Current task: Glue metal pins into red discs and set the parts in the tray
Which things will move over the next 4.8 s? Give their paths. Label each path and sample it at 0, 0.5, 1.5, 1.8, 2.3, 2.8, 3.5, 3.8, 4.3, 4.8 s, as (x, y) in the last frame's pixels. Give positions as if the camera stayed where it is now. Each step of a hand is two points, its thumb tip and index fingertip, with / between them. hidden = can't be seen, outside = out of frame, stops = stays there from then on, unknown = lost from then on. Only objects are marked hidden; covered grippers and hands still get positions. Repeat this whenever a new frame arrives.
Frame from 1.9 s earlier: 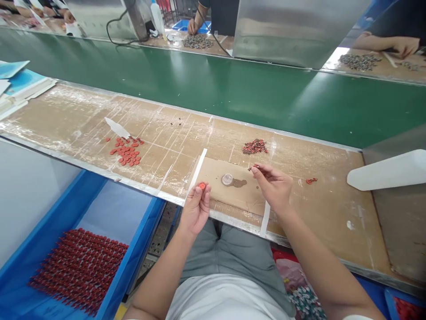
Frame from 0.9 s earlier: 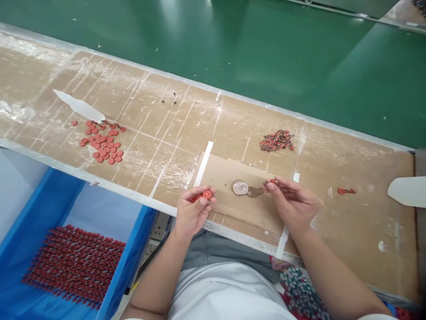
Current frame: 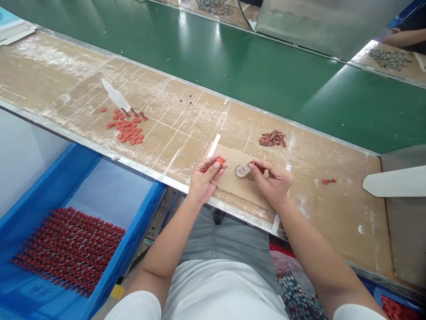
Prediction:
red disc: (220, 161) (220, 160) (252, 187) (251, 189) (251, 191) (249, 191) (249, 192) (254, 192) stops
metal pin with red end: (250, 164) (246, 166) (270, 177) (269, 187) (259, 188) (257, 189) (256, 191) (262, 192) stops
left hand: (219, 164)/(218, 157) (220, 163)/(218, 157) (253, 190)/(252, 181) (251, 192)/(252, 183) (250, 192)/(251, 184) (249, 192)/(249, 186) (252, 196)/(248, 187) (255, 197)/(253, 187) stops
right hand: (252, 167)/(253, 161) (247, 169)/(247, 164) (273, 179)/(269, 173) (265, 195)/(273, 185) (260, 197)/(270, 189) (256, 197)/(264, 190) (255, 199)/(262, 192) (259, 200)/(267, 192) (260, 198)/(270, 189) (259, 198)/(268, 188)

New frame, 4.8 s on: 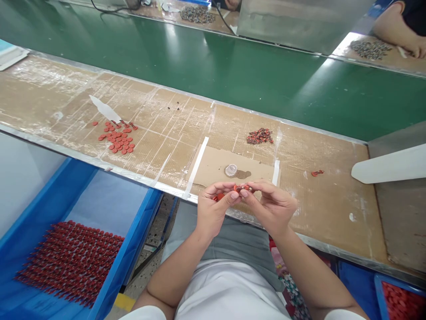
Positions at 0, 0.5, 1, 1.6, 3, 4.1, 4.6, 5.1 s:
red disc: (236, 188) (236, 188) (238, 194) (243, 199) (320, 182) stops
metal pin with red end: (244, 187) (244, 187) (245, 188) (248, 192) (327, 180) stops
red disc: hidden hidden hidden hidden (247, 202) (255, 205) (240, 198) (220, 185)
red disc: hidden hidden hidden hidden (238, 202) (241, 210) (222, 201) (205, 194)
left hand: (239, 192)/(234, 185) (236, 192)/(235, 188) (239, 196)/(233, 194) (245, 203)/(237, 199) (241, 185)/(258, 186) (262, 209)/(263, 200) (237, 196)/(239, 193) (219, 188)/(218, 180)
right hand: (242, 195)/(248, 184) (243, 192)/(249, 184) (242, 192)/(245, 180) (245, 198)/(245, 182) (319, 197)/(323, 190) (261, 205)/(259, 197) (273, 186)/(274, 182) (271, 140)/(272, 140)

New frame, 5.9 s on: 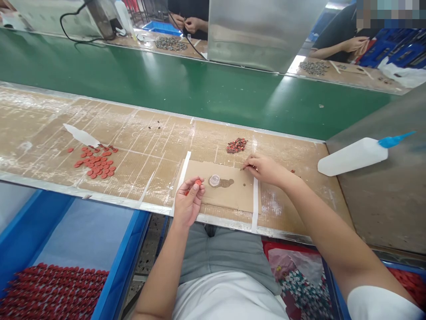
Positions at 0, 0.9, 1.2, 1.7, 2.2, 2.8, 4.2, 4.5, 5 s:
red disc: (198, 182) (200, 183) (200, 184) (200, 182) (200, 181) (199, 181) (214, 198) stops
metal pin with red end: (243, 168) (239, 172) (238, 168) (217, 171) (217, 175) (218, 173) (220, 196) stops
left hand: (199, 184)/(197, 178) (200, 186)/(198, 180) (200, 186)/(199, 180) (201, 185)/(200, 178) (200, 184)/(200, 178) (200, 185)/(200, 178) (210, 197)/(218, 194) stops
right hand: (248, 167)/(243, 170) (240, 173)/(237, 173) (237, 170)/(237, 165) (219, 174)/(218, 169) (219, 176)/(216, 173) (219, 175)/(218, 171) (223, 202)/(224, 195) stops

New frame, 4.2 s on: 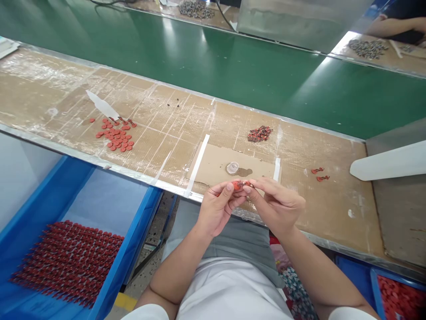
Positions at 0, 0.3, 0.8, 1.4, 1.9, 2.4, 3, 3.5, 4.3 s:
red disc: (236, 185) (236, 186) (237, 186) (236, 187) (235, 188) (238, 190) (240, 191) (240, 190) (243, 193)
metal pin with red end: (245, 184) (245, 184) (245, 185) (243, 185) (242, 187) (246, 191) (249, 192) (249, 188) (253, 187)
left hand: (232, 183)/(240, 182) (233, 184)/(240, 182) (233, 184)/(239, 182) (233, 185)/(236, 183) (232, 187)/(235, 185) (237, 193)/(237, 186) stops

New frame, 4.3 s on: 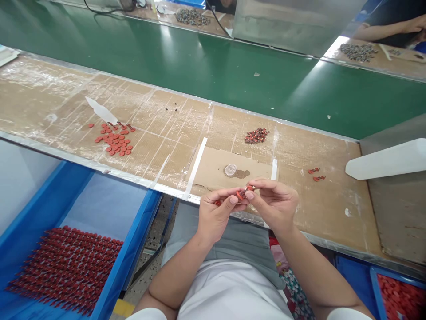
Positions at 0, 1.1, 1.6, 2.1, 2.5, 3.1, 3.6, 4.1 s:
red disc: (240, 195) (243, 202) (247, 205) (321, 189) (329, 186) (326, 185) stops
metal pin with red end: (248, 188) (248, 193) (252, 195) (329, 190) (337, 188) (331, 183) stops
red disc: (218, 203) (219, 205) (220, 207) (226, 206) (231, 205) (236, 205) (244, 208) (256, 207)
left hand: (236, 196)/(239, 190) (242, 201)/(240, 196) (246, 206)/(242, 196) (225, 192)/(224, 188) (232, 192)/(229, 188) (235, 185)/(252, 185) (243, 189)/(264, 190) (250, 198)/(264, 194)
right hand: (245, 194)/(251, 186) (246, 199)/(249, 189) (252, 200)/(253, 189) (325, 191)/(327, 187) (328, 186)/(330, 183) (268, 219)/(275, 209) (246, 217)/(247, 209) (259, 210)/(259, 201)

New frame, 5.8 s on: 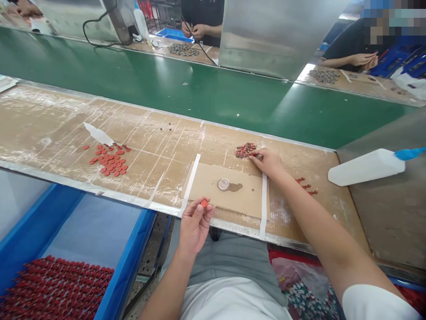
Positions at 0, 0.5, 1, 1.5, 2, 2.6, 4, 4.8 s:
red disc: (204, 204) (198, 195) (199, 188) (201, 182) (206, 187) (244, 208) (237, 213) hidden
metal pin with red end: (251, 155) (256, 156) (255, 158) (258, 160) (256, 170) (249, 197) (251, 209) hidden
left hand: (201, 206)/(201, 199) (196, 197)/(195, 190) (197, 190)/(196, 184) (200, 184)/(199, 178) (205, 188)/(203, 182) (243, 207)/(245, 201) (250, 209)/(248, 214) (254, 217)/(249, 220)
right hand: (250, 157)/(250, 154) (256, 160)/(253, 154) (255, 159)/(251, 158) (258, 156)/(254, 155) (258, 167)/(255, 164) (252, 195)/(249, 190) (252, 216)/(251, 207) (253, 220)/(246, 218)

